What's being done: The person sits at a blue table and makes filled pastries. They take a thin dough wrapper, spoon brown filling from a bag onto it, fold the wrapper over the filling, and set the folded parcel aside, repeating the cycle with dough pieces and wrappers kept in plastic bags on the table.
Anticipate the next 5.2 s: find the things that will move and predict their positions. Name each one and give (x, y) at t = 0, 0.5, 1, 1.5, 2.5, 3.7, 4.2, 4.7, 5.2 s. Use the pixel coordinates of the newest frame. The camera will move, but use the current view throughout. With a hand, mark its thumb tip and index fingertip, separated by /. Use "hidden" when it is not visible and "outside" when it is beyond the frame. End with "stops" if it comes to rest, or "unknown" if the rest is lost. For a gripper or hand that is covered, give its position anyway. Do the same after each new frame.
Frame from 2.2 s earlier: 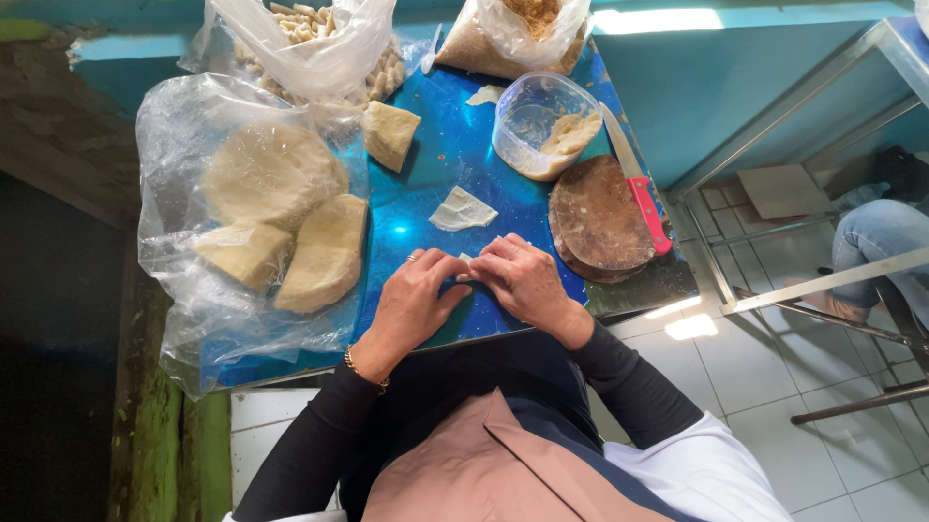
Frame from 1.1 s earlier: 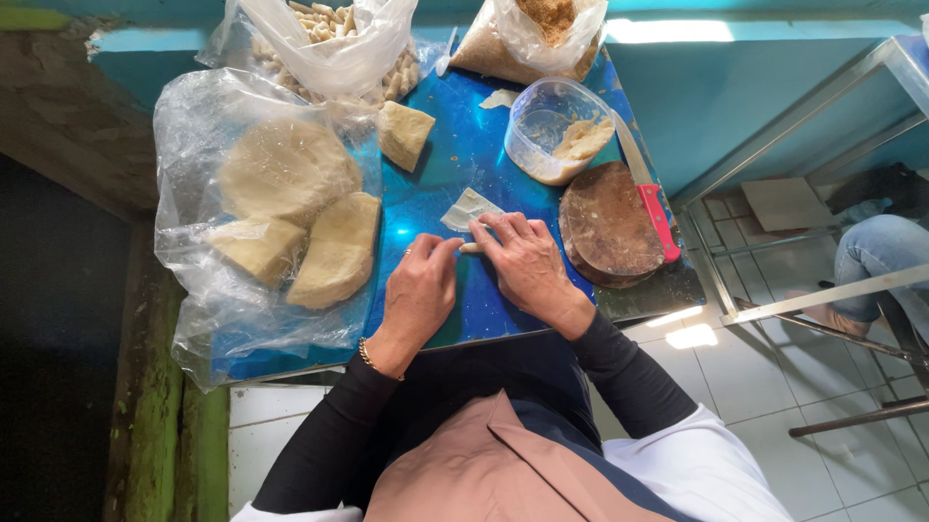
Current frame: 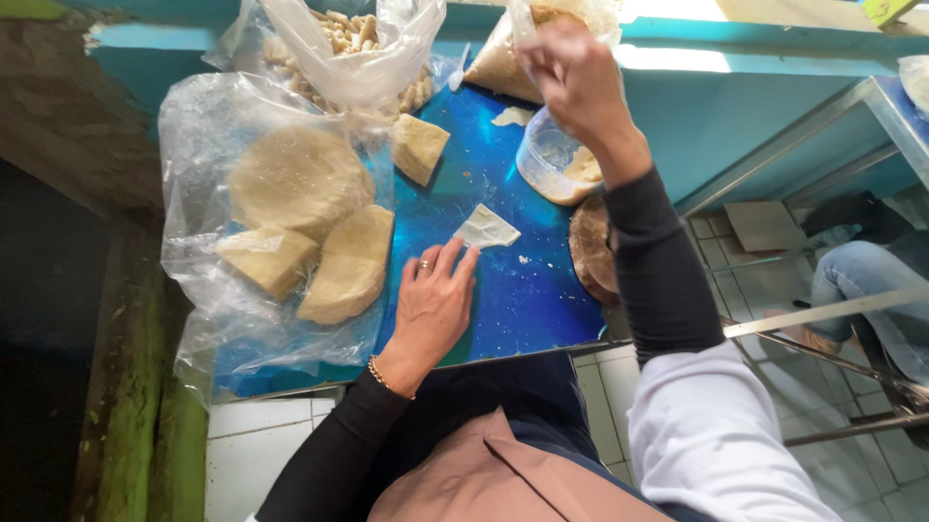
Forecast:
small plastic spoon: hidden hidden hidden hidden hidden hidden hidden (571, 54) (549, 143)
left hand: (470, 282)/(473, 250) (477, 282)/(469, 257) (476, 284)/(471, 257) (477, 284)/(473, 249) (473, 294)/(470, 257) (470, 304)/(467, 267) (470, 303)/(469, 266) (467, 298)/(466, 264) (460, 287)/(460, 254)
right hand: (536, 60)/(527, 52) (582, 185)/(576, 178) (561, 197)/(540, 187) (520, 203)/(505, 193) (552, 68)/(557, 58) (518, 24)/(523, 22) (566, 51)/(562, 57) (600, 41)/(591, 48) (588, 126)/(575, 131)

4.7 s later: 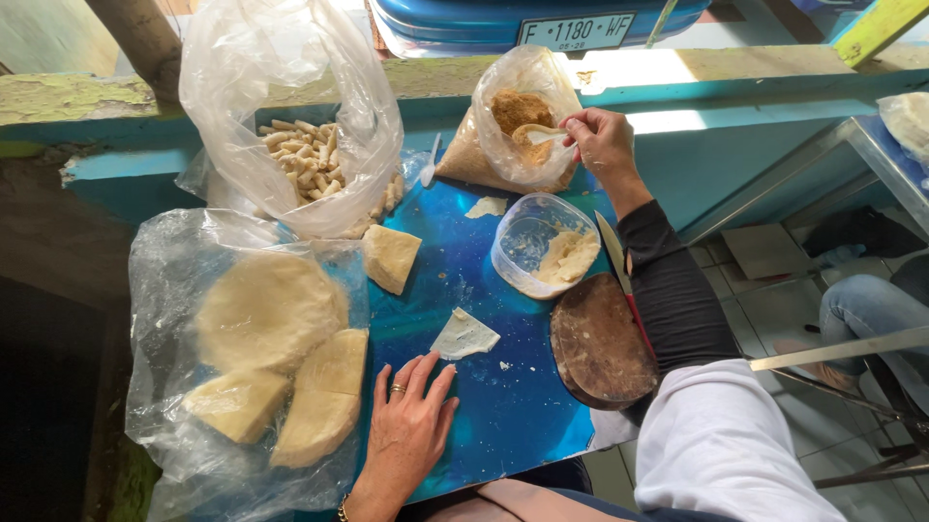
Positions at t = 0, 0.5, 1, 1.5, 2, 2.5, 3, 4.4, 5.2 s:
thin dough wrapper: (464, 336) (464, 336) (464, 336) (464, 336) (464, 336) (464, 336) (464, 336) (460, 316) (452, 300)
small plastic spoon: (543, 133) (524, 237) (481, 320) (480, 320) (488, 317) (573, 118) hidden hidden hidden
left hand: (452, 403)/(449, 368) (444, 396)/(440, 363) (453, 375)/(461, 335) (452, 371)/(465, 333) (454, 369)/(468, 337) (432, 355)/(432, 348) (438, 350)/(430, 346) (456, 336)/(451, 325) (444, 301)/(443, 300)
right hand: (570, 120)/(562, 126) (561, 219)/(549, 223) (504, 304)/(497, 303) (499, 305)/(493, 301) (512, 299)/(505, 295) (608, 114)/(601, 116) (500, 323)/(500, 319) (465, 339)/(461, 318) (462, 307)/(457, 301)

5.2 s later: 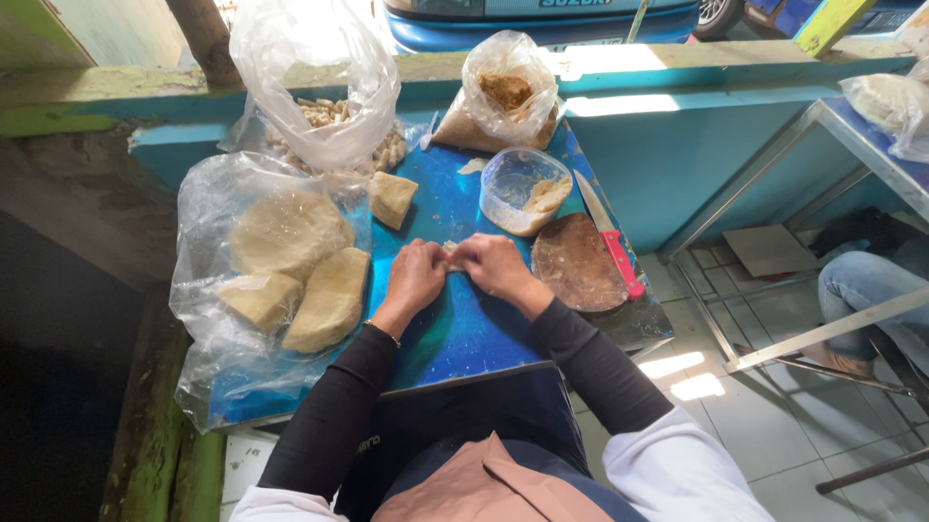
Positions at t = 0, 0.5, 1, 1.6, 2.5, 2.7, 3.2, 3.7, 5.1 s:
left hand: (443, 260)/(443, 260) (448, 266)/(443, 261) (447, 254)/(442, 254) (447, 252)/(446, 251) (447, 248)/(447, 247) (446, 245)/(447, 245) (447, 246)/(447, 245) (440, 247)/(442, 241) (446, 240)/(442, 238)
right hand: (459, 263)/(455, 258) (453, 259)/(457, 254) (458, 264)/(459, 255) (456, 256)/(461, 245) (456, 249)/(459, 243) (456, 251)/(460, 245) (456, 249)/(458, 240) (454, 250)/(459, 245) (460, 238)/(457, 229)

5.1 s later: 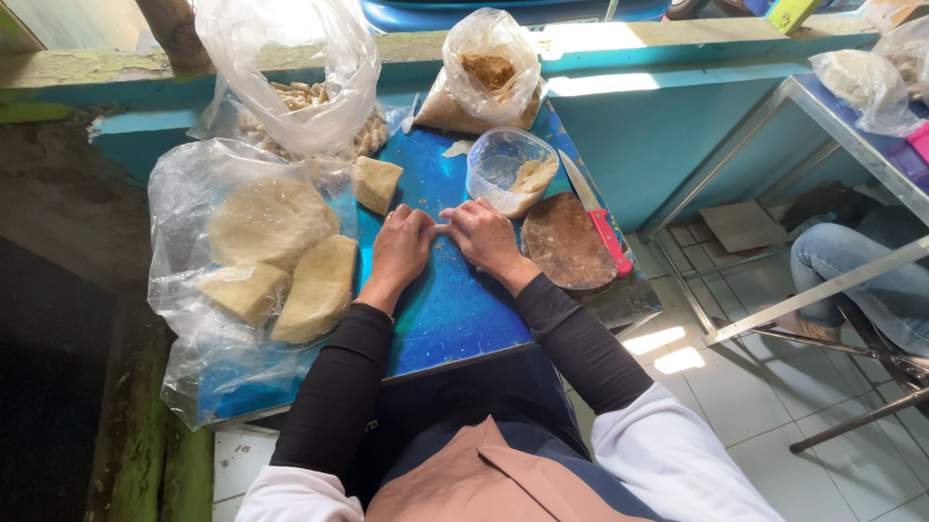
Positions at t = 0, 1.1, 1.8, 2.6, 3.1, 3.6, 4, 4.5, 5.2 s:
thin dough wrapper: (440, 228) (439, 220) (440, 216) (438, 216) (439, 216) (436, 212) (431, 208) (434, 211) (498, 204)
left hand: (433, 229)/(429, 227) (435, 217)/(431, 212) (438, 221)/(434, 210) (436, 216)/(440, 207) (440, 216)/(446, 203) (430, 211)/(440, 203) (429, 211)/(435, 201) stops
right hand: (447, 226)/(443, 217) (446, 222)/(446, 212) (446, 223)/(447, 208) (516, 203)/(522, 190) (517, 197)/(501, 186) (470, 222)/(443, 201) (465, 223)/(436, 206) (469, 224)/(442, 208) (481, 192)/(486, 179)

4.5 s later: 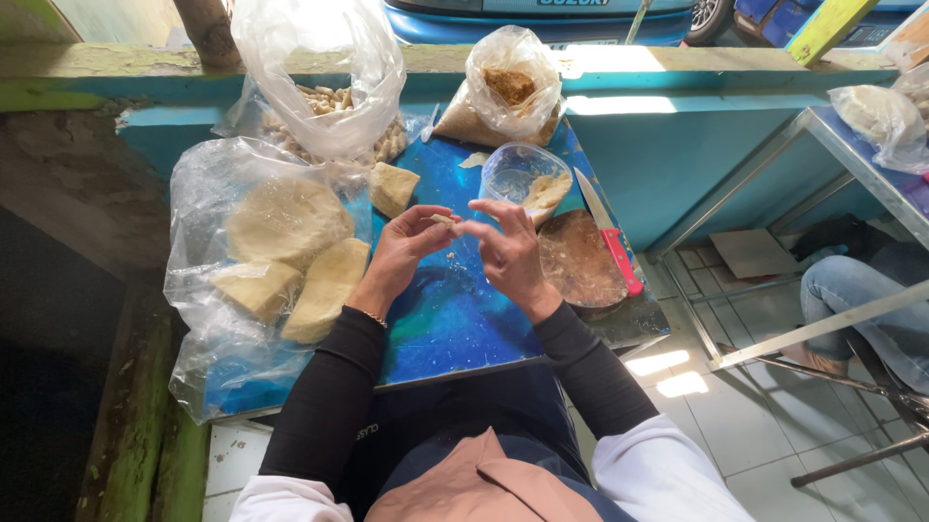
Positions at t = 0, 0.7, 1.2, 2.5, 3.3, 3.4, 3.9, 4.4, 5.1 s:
thin dough wrapper: (449, 223) (515, 221) hidden hidden hidden hidden hidden hidden hidden
thin dough wrapper with a ragged edge: hidden hidden hidden hidden (395, 176) (401, 175) (467, 245) (462, 292) (466, 301)
left hand: (441, 227)/(448, 214) (441, 225)/(446, 208) (400, 201)/(406, 195) (409, 224)/(409, 206) (413, 233)/(408, 200) (412, 233)/(405, 198) (456, 247)/(445, 203) (446, 302)/(443, 301) (464, 323)/(463, 317)
right hand: (483, 238)/(458, 221) (497, 208)/(504, 196) (429, 53)/(417, 25) (402, 186)/(403, 180) (398, 166)/(403, 161) (404, 153)/(406, 152) (469, 222)/(462, 216) (483, 291)/(467, 287) (475, 279)/(451, 256)

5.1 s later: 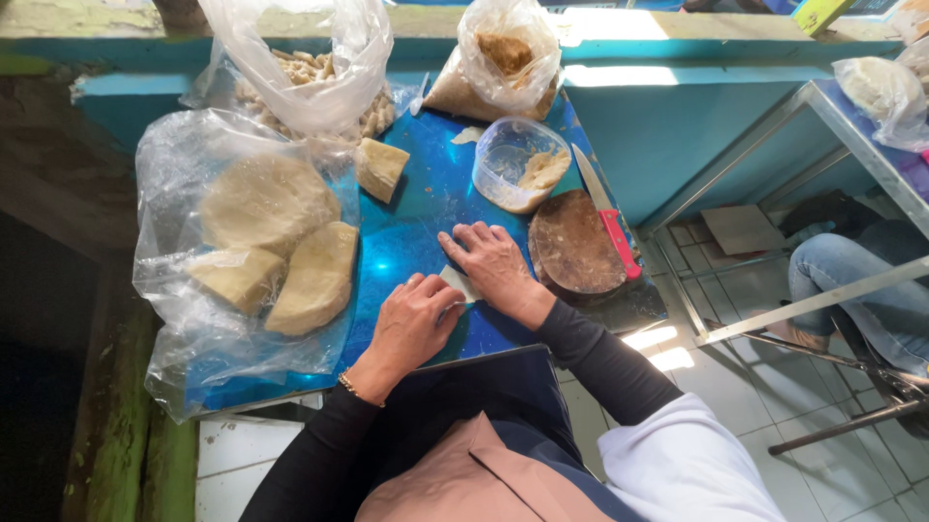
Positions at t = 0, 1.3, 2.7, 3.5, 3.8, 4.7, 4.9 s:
left hand: (457, 308)/(456, 302) (428, 311)/(423, 312) stops
right hand: (467, 260)/(442, 237) (479, 266)/(445, 255) (505, 300)/(481, 288) (517, 197)/(507, 177) (512, 207)/(514, 191) (521, 206)/(502, 197) (490, 280)/(454, 273)

